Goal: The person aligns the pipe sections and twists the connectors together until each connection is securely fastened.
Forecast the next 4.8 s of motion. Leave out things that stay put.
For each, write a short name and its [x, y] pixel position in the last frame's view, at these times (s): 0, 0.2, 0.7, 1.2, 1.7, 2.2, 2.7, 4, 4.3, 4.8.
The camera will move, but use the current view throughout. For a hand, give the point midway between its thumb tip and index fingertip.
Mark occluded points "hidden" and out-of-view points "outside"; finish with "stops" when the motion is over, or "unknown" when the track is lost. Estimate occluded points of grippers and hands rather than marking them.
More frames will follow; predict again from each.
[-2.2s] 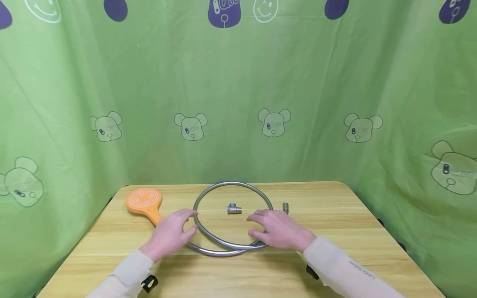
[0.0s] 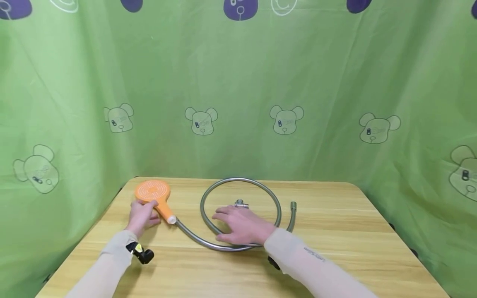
left hand: [165, 203] [168, 203] [172, 202] [172, 202] [172, 203] [175, 204] [177, 205] [177, 204] [175, 201] [172, 197]
right hand: [226, 225] [222, 226] [213, 228] [205, 231] [200, 232] stops

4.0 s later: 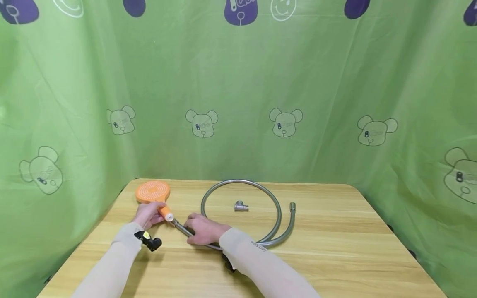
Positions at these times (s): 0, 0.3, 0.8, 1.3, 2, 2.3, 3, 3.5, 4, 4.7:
orange shower head: [156, 198] [155, 198] [154, 198] [153, 198] [149, 195] [147, 194] [145, 192] [144, 191] [146, 190] [147, 188]
left hand: [178, 205] [175, 202] [172, 198] [174, 199] [170, 196] [168, 195] [169, 195] [168, 195] [170, 193] [172, 191]
right hand: [198, 233] [199, 233] [198, 233] [197, 235] [195, 234] [195, 234] [197, 224] [191, 214] [192, 214] [194, 210]

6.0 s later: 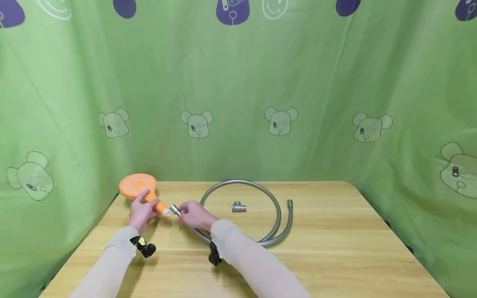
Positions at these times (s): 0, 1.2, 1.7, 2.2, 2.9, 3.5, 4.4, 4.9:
orange shower head: [143, 191] [138, 182] [137, 179] [140, 175] [140, 172] stops
left hand: [167, 194] [165, 187] [165, 184] [168, 181] stops

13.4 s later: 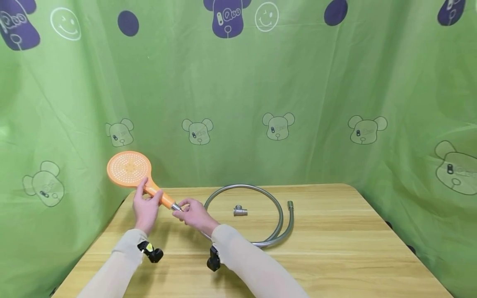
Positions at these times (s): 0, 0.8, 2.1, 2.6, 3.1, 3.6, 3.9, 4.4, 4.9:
orange shower head: [136, 176] [136, 175] [137, 174] [137, 175] [138, 178] [137, 181] [138, 184] [139, 187] [140, 190]
left hand: [168, 183] [167, 182] [168, 181] [168, 183] [168, 185] [167, 188] [167, 190] [168, 192] [168, 195]
right hand: [188, 210] [188, 210] [188, 210] [188, 212] [195, 211] [202, 211] [206, 211] [213, 210] [221, 210]

